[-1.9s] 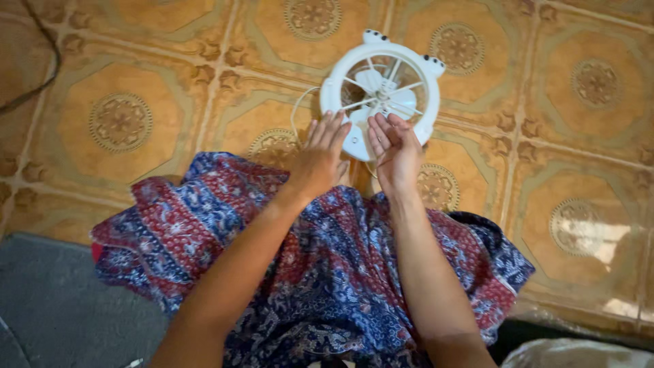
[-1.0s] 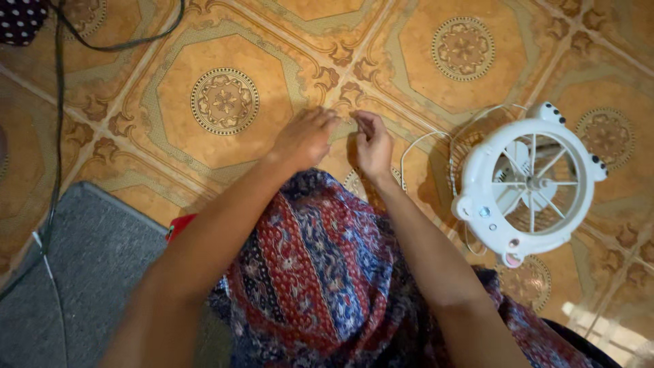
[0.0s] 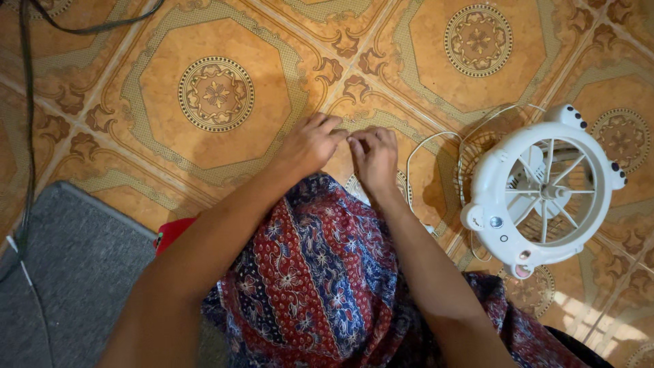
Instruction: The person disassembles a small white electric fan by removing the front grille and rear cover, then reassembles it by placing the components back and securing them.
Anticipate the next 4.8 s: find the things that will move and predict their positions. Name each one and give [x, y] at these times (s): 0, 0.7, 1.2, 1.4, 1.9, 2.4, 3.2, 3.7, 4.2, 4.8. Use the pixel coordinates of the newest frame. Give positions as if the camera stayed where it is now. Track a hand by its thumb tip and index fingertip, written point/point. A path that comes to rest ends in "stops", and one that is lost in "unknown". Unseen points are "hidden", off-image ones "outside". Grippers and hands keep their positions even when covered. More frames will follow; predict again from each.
small white electric fan: [542, 191] [542, 191] [542, 191] [542, 193] [544, 194] [539, 188] [548, 175] [557, 176] [564, 168] [534, 157]
small screwdriver: hidden hidden hidden hidden [548, 241] [537, 233] [534, 237] [528, 225] [541, 222] [535, 222]
left hand: [336, 143]/[344, 132] [351, 157]/[365, 133] [490, 255]/[531, 235] [485, 249]/[528, 231] [491, 249]/[528, 229] [535, 251]/[571, 226] [535, 244]/[567, 211] [533, 223]/[560, 186] [530, 205]/[531, 168] [490, 208]/[474, 163]
right hand: [351, 140]/[355, 137] [401, 154]/[410, 143] [556, 242]/[585, 239] [532, 241]/[541, 233] [540, 239]/[542, 229] [531, 235]/[529, 228] [528, 240]/[521, 243] [529, 239]/[514, 232] [538, 226]/[522, 228] [518, 214]/[510, 205]

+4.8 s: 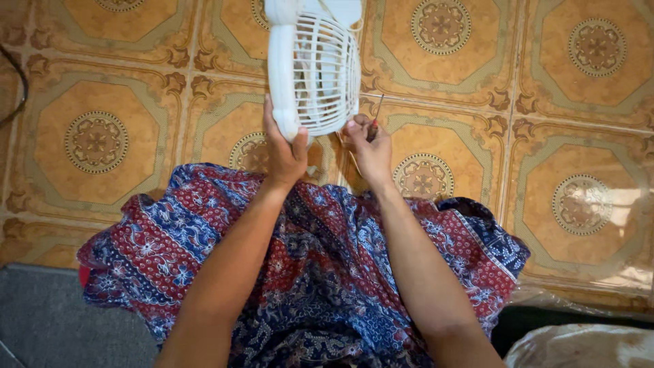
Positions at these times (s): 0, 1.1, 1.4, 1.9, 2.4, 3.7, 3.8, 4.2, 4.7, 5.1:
small white electric fan: [315, 70] [326, 73] [347, 80] [345, 81] [341, 79] [333, 74] stops
small screwdriver: [375, 123] [323, 137] [339, 137] [341, 138] [338, 133] [340, 128] stops
left hand: [303, 128]/[267, 99] [307, 130]/[279, 101] [324, 135]/[299, 100] [322, 138]/[297, 102] [317, 133]/[295, 101] [313, 130]/[285, 99] stops
right hand: [353, 123]/[351, 120] [323, 148]/[319, 129] [342, 146]/[339, 136] [349, 136]/[343, 141] [339, 141]/[338, 130] [345, 129]/[354, 134] [343, 132]/[353, 126] [350, 124]/[357, 126] [349, 126]/[359, 131] [360, 117]/[361, 125]

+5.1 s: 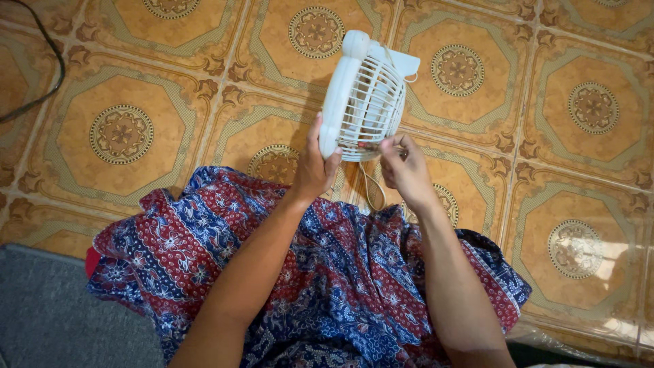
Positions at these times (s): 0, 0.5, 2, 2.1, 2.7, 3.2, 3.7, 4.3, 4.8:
right hand: [386, 142]/[385, 149] [377, 155]/[387, 153] [384, 148]/[383, 175] [378, 153]/[382, 170] [389, 140]/[377, 160] [374, 159]/[385, 154] [374, 154]/[378, 167] [392, 139]/[379, 166] [372, 162]/[383, 155]

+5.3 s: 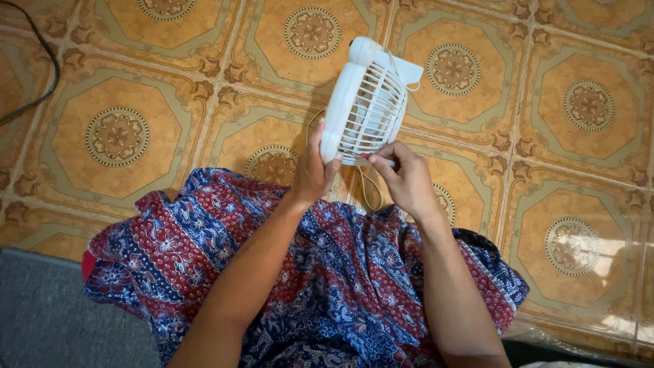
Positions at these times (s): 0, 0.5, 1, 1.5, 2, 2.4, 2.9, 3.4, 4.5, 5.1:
right hand: [372, 158]/[377, 162] [381, 148]/[374, 152] [366, 164]/[375, 154] [369, 157]/[370, 158] [361, 163]/[369, 153] [365, 158]/[369, 154] [359, 167]/[372, 156] [359, 164]/[370, 158] [358, 167]/[361, 154] [363, 166]/[362, 153]

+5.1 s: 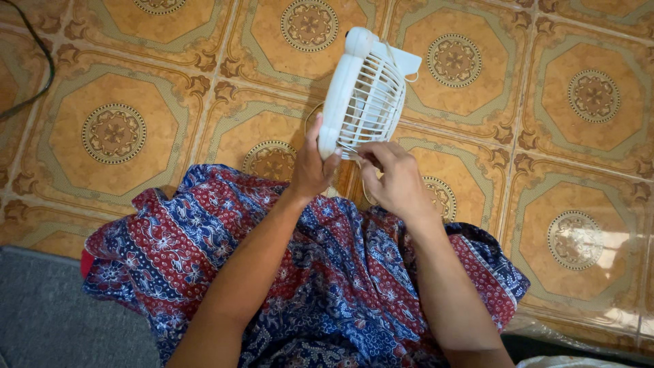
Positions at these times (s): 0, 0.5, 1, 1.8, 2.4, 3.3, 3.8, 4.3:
right hand: [363, 161]/[362, 149] [367, 157]/[365, 147] [361, 162]/[364, 152] [372, 160]/[373, 155] [368, 153]/[372, 156] [361, 158]/[375, 149] [362, 158]/[368, 150] [357, 163]/[368, 148]

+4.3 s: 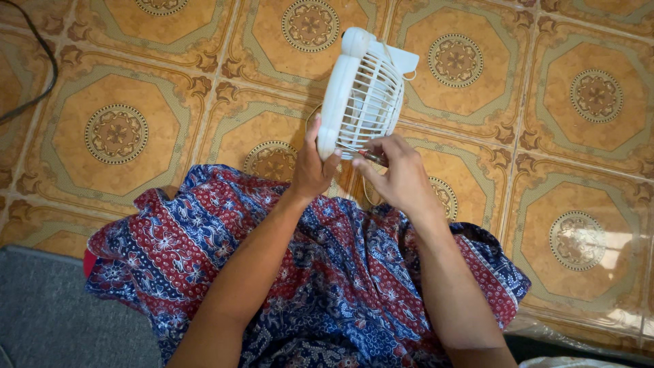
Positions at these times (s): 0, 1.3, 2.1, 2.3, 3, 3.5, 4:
small screwdriver: [368, 153] [368, 152] [368, 149] [368, 151] [368, 148] [368, 149] [408, 139]
right hand: [357, 164]/[369, 149] [360, 162]/[369, 150] [366, 158]/[371, 145] [363, 155]/[369, 144] [360, 158]/[367, 142] [356, 161]/[367, 141] [400, 138]/[407, 132]

